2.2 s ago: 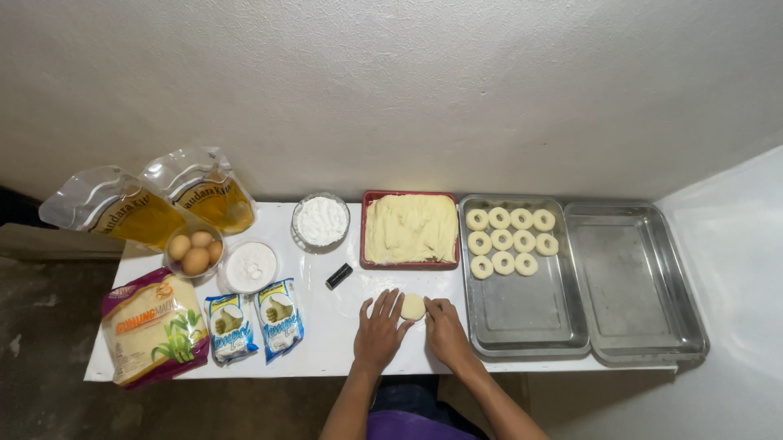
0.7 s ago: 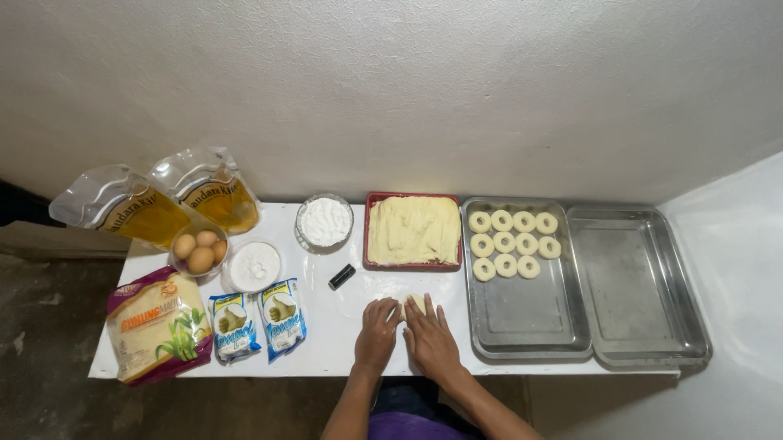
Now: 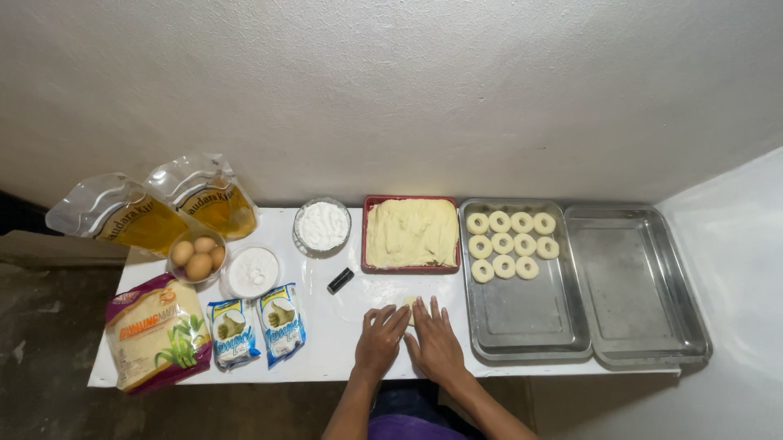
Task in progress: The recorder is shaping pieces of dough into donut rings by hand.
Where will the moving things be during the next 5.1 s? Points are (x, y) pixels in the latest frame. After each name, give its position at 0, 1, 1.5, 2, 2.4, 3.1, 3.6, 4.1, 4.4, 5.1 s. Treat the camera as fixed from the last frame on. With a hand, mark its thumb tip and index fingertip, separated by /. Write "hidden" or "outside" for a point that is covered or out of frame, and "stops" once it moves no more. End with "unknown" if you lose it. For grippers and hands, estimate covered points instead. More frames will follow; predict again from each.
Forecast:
left hand: (397, 331)/(408, 310) (402, 342)/(413, 322) (398, 341)/(409, 322) (398, 340)/(414, 317) (399, 340)/(410, 321) (408, 340)/(399, 307) (413, 332)/(408, 299) (415, 334)/(409, 297) (404, 337)/(413, 312) (343, 294)/(326, 272)
right hand: (407, 334)/(416, 302) (419, 341)/(419, 311) (415, 339)/(414, 310) (419, 337)/(421, 309) (418, 340)/(420, 310) (417, 331)/(419, 305) (416, 335)/(419, 306) (425, 324)/(427, 299) (421, 340)/(422, 311) (454, 299)/(452, 295)

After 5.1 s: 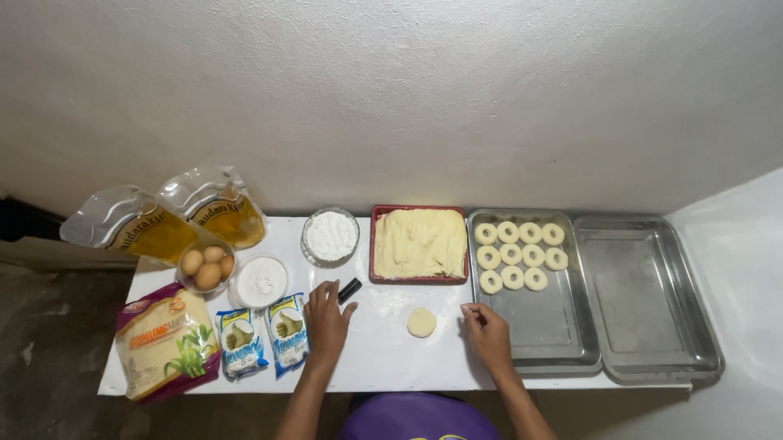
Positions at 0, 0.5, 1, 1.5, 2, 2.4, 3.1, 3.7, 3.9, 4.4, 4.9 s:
small black cylindrical cutter: (349, 291) (360, 289) (422, 321) (427, 324) (425, 325) (423, 325) (423, 323) stops
left hand: (354, 304)/(337, 281) (359, 301)/(354, 289) (419, 329)/(419, 314) (422, 334)/(425, 318) (422, 335)/(423, 319) (421, 335)/(423, 320) (415, 334)/(418, 312) (426, 334)/(428, 316) stops
right hand: (465, 311)/(463, 306) (465, 314)/(464, 317) (467, 313)/(466, 317) (465, 312)/(464, 316) (435, 329)/(433, 308) (428, 334)/(424, 319) (428, 331)/(425, 319) stops

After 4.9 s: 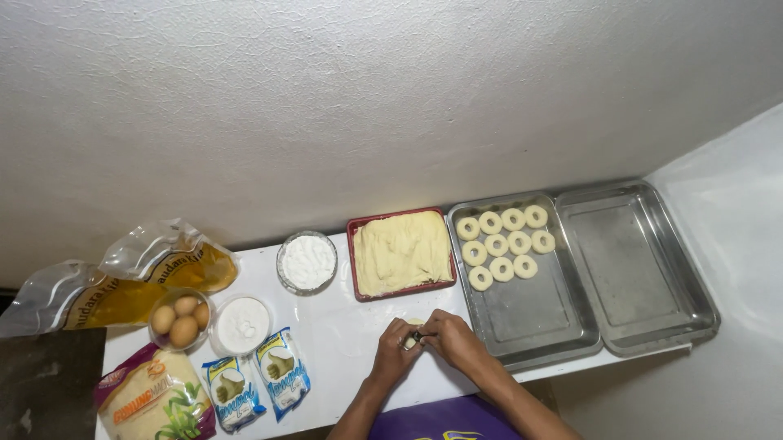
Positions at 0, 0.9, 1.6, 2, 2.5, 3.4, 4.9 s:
small black cylindrical cutter: (417, 335) (422, 337) (417, 341) (416, 334) (417, 324) (410, 308) (432, 292)
small dough scrap: hidden hidden hidden hidden hidden (393, 313) (376, 279)
left hand: (423, 344)/(419, 328) (421, 361)/(410, 318) (416, 350)/(416, 323) (414, 348)/(413, 324) (415, 351)/(410, 326) (392, 319)/(395, 310) (377, 279)/(375, 278)
right hand: (423, 340)/(420, 330) (424, 339)/(418, 318) (417, 340)/(418, 331) (415, 340)/(414, 326) (420, 309)/(419, 301) (426, 299)/(419, 298) (450, 290)/(444, 287)

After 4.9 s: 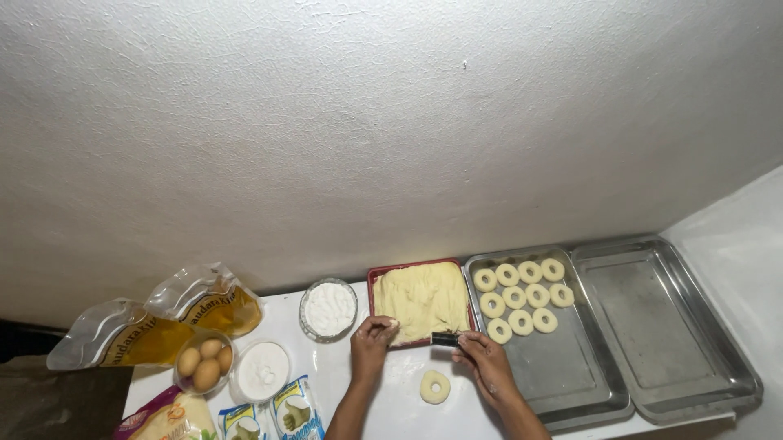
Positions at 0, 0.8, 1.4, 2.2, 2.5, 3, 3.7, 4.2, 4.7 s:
round piece of dough: (434, 387) (434, 387) (434, 387) (429, 382) (427, 377) stops
small black cylindrical cutter: (445, 340) (448, 340) (435, 345) (363, 364) (358, 360) stops
left hand: (391, 325)/(390, 324) (400, 308)/(400, 303) (398, 321)/(404, 299) (368, 370)/(365, 353) (366, 368)/(356, 343) (426, 402)/(413, 361) (403, 373)/(408, 360) stops
right hand: (463, 338)/(458, 335) (466, 343)/(463, 339) (453, 339)/(448, 336) (429, 384)/(424, 365) (428, 377)/(430, 363) (429, 376)/(430, 359) (427, 392)/(427, 377) stops

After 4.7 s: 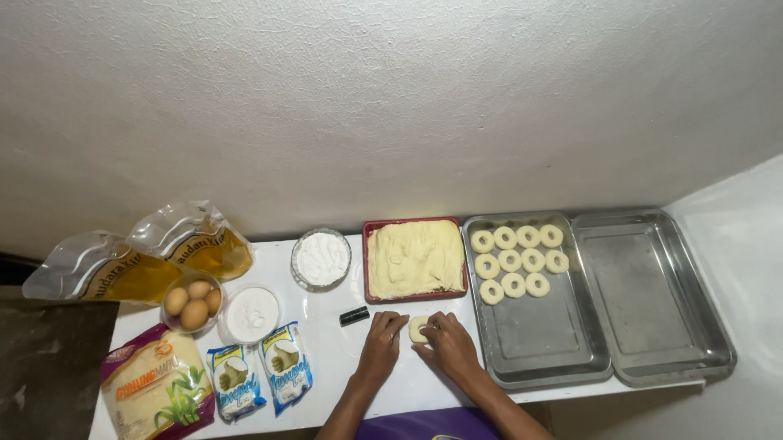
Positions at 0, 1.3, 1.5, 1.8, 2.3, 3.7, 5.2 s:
left hand: (399, 333)/(407, 317) (401, 336)/(408, 320) (402, 335)/(408, 320) (402, 335)/(408, 320) (402, 334)/(407, 320) (420, 345)/(415, 316) (402, 331)/(408, 313)
right hand: (418, 347)/(422, 332) (415, 348)/(422, 331) (416, 346)/(421, 332) (416, 346)/(421, 333) (413, 347)/(419, 331) (426, 370)/(423, 338) (418, 346)/(424, 330)

